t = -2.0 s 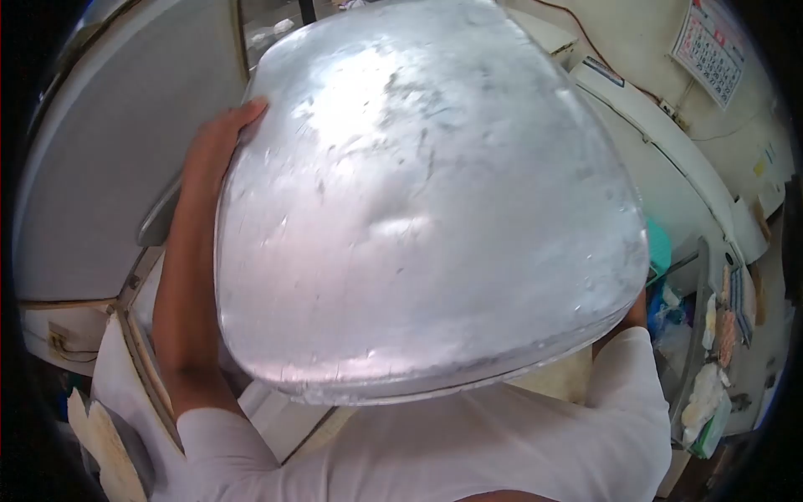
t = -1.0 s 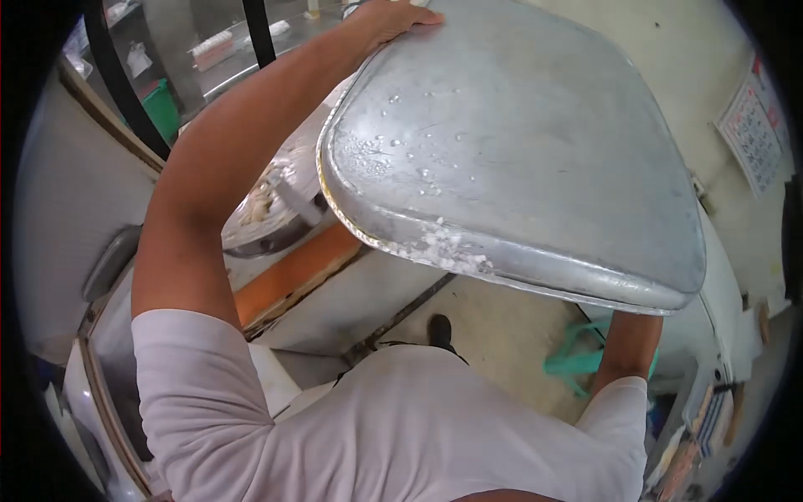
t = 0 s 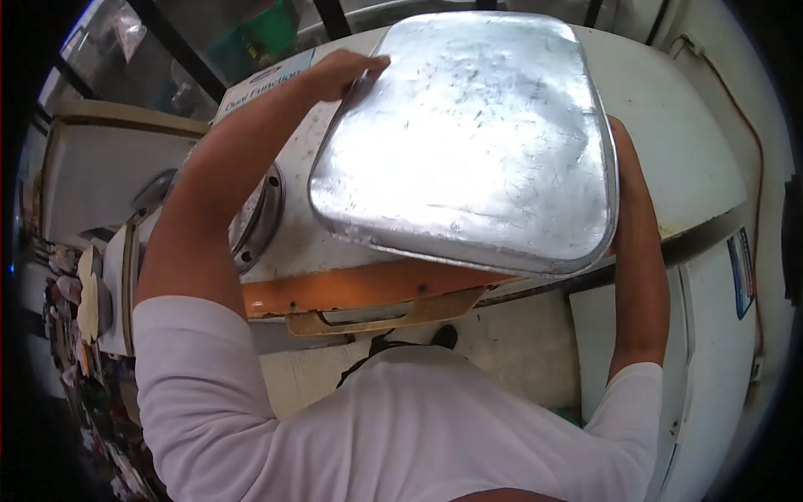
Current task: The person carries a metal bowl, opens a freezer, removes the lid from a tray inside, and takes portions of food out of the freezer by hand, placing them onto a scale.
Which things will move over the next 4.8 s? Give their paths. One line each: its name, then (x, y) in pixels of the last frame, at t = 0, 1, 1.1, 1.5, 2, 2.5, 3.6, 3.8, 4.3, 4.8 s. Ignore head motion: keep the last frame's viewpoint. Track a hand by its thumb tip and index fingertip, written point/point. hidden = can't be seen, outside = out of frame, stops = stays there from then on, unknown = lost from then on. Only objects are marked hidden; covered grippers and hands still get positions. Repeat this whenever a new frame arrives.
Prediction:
shiny aluminum tray: (470, 138) (444, 93) stops
gray metal tray lid: (203, 290) (203, 290) (203, 290) (203, 290) (203, 290) (229, 278) (166, 254) stops

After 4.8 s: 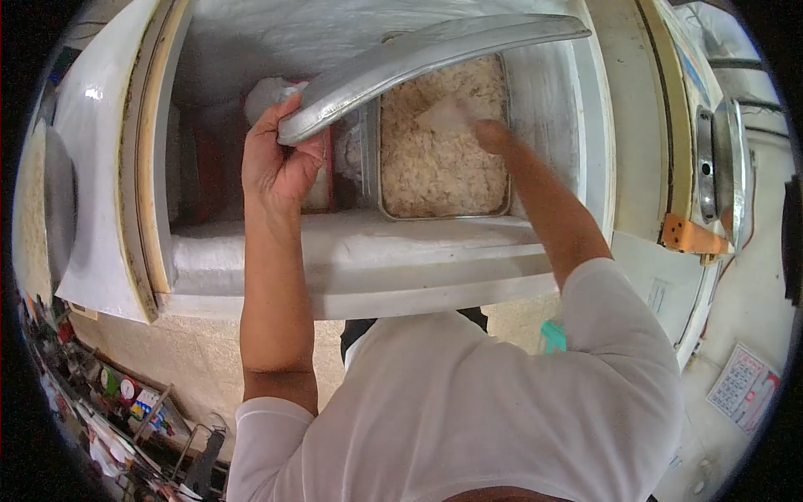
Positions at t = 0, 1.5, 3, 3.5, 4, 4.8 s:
gray metal tray lid: (420, 53) (423, 66) (421, 79) (421, 80) (426, 65) (443, 59)
portion of minced meat: hidden hidden hidden (426, 192) (451, 177) (732, 152)
right hand: (453, 137)/(457, 118) (436, 146)/(436, 130) (429, 177)/(417, 172) (417, 179)/(418, 180) (447, 153)/(441, 157) (758, 178)/(752, 138)

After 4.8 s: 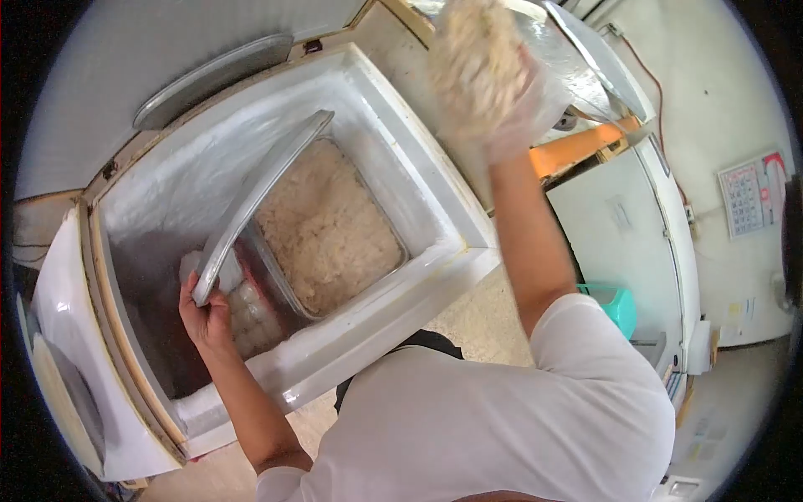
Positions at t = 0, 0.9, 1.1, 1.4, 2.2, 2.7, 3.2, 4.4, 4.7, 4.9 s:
gray metal tray lid: (257, 195) (250, 194) (231, 215) (242, 212) (235, 227) (238, 230) (237, 233) (264, 202) (261, 198) (259, 197)
portion of minced meat: (477, 65) (528, 69) (539, 70) (539, 70) (539, 70) (539, 70) (539, 70) (539, 70) hidden hidden
portion of minced meat: hidden hidden hidden hidden hidden (335, 296) (339, 277) (575, 37) (542, 58) (542, 58)
right hand: (524, 52)/(489, 29) (566, 74)/(570, 47) (401, 206)/(384, 189) (330, 273)/(322, 278) (287, 276)/(278, 269) (300, 305)/(297, 303) (294, 266)/(296, 267) (599, 11)/(573, 6) (573, 19)/(569, 24) (590, 11)/(594, 4)

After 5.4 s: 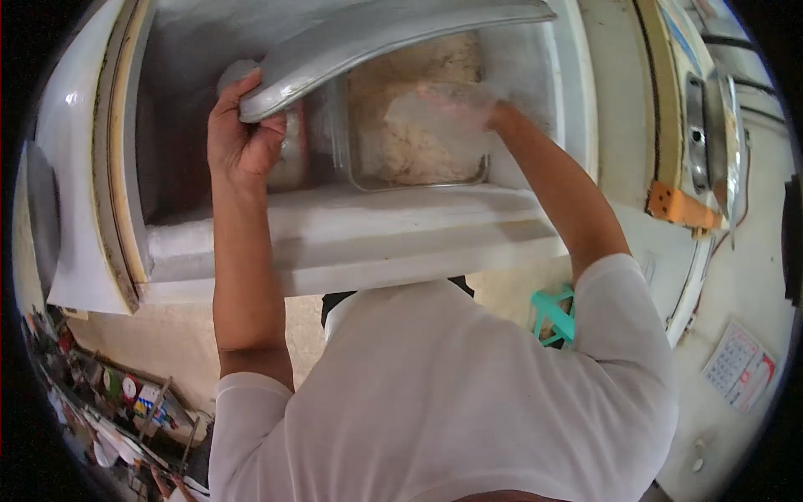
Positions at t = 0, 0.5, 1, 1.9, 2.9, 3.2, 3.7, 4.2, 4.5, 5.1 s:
gray metal tray lid: (383, 35) (364, 44) (357, 54) (380, 27) (401, 32) (394, 27) (382, 37) (359, 46) (356, 51) (360, 53)
portion of minced meat: hidden hidden (396, 170) (504, 112) (734, 136) (734, 136) hidden hidden hidden hidden
left hand: (248, 78)/(249, 77) (245, 78)/(257, 71) (243, 78)/(257, 69) (242, 75)/(250, 68) (250, 81)/(261, 76) (250, 82)/(256, 79) (247, 79)/(252, 76) (248, 83)/(263, 73) (250, 77)/(266, 67) (254, 74)/(267, 65)
right hand: (422, 95)/(418, 78) (370, 133)/(367, 123) (370, 130)/(373, 128) (521, 71)/(486, 66) unknown

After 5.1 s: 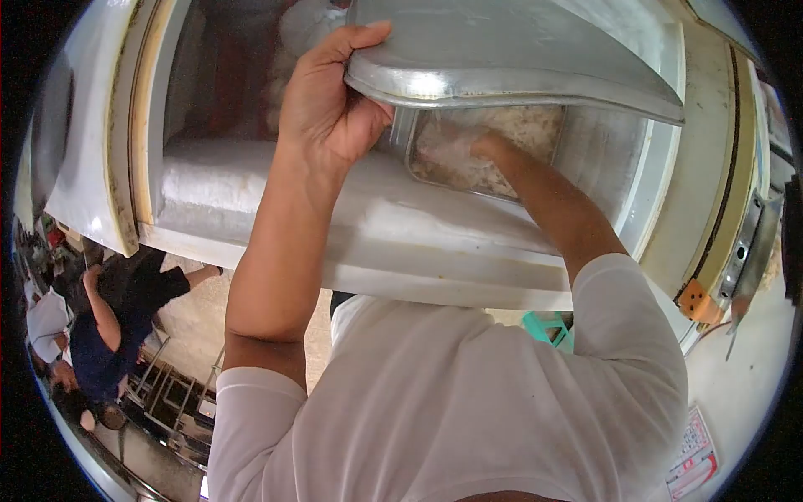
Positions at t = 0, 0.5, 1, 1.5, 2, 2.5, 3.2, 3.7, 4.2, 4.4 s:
gray metal tray lid: (514, 56) (507, 66) (524, 44) (527, 41) (516, 43) (511, 48) (517, 65) (550, 44) (534, 49) (544, 44)
portion of minced meat: hidden (451, 170) (500, 143) (485, 135) (443, 142) (447, 156) (443, 162) (691, 247) (769, 261) (770, 263)
left hand: (371, 22)/(387, 16) (369, 28)/(387, 20) (362, 23)/(377, 20) (365, 25)/(367, 23) (372, 21)/(388, 20) (370, 24)/(385, 19) (379, 30)/(393, 29) (365, 34)/(373, 24) stops
right hand: (436, 152)/(440, 137) (430, 122)/(436, 116) (499, 111)/(492, 104) (465, 145)/(464, 131) (426, 138)/(427, 127) (461, 155)/(456, 152) (444, 126)/(438, 129) (736, 273)/(742, 244) (785, 276)/(783, 270) unknown

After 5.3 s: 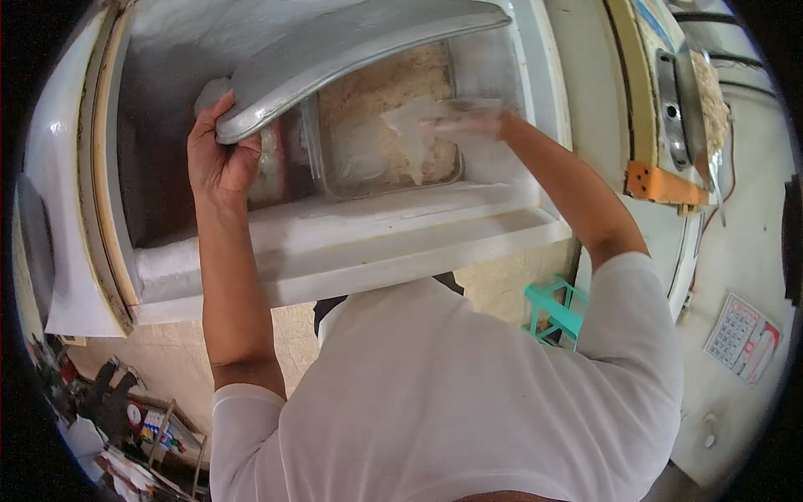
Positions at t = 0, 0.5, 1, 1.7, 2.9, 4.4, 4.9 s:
gray metal tray lid: (351, 53) (333, 59) (325, 61) (322, 69) (358, 48) stops
portion of minced meat: hidden hidden (381, 157) (377, 172) (658, 104) (719, 102) (719, 102)
right hand: (434, 131)/(417, 114) (405, 159)/(403, 152) (391, 155)/(391, 136) (367, 154)/(370, 145) (701, 119)/(679, 70) (709, 138)/(689, 105) (394, 132)/(402, 107)

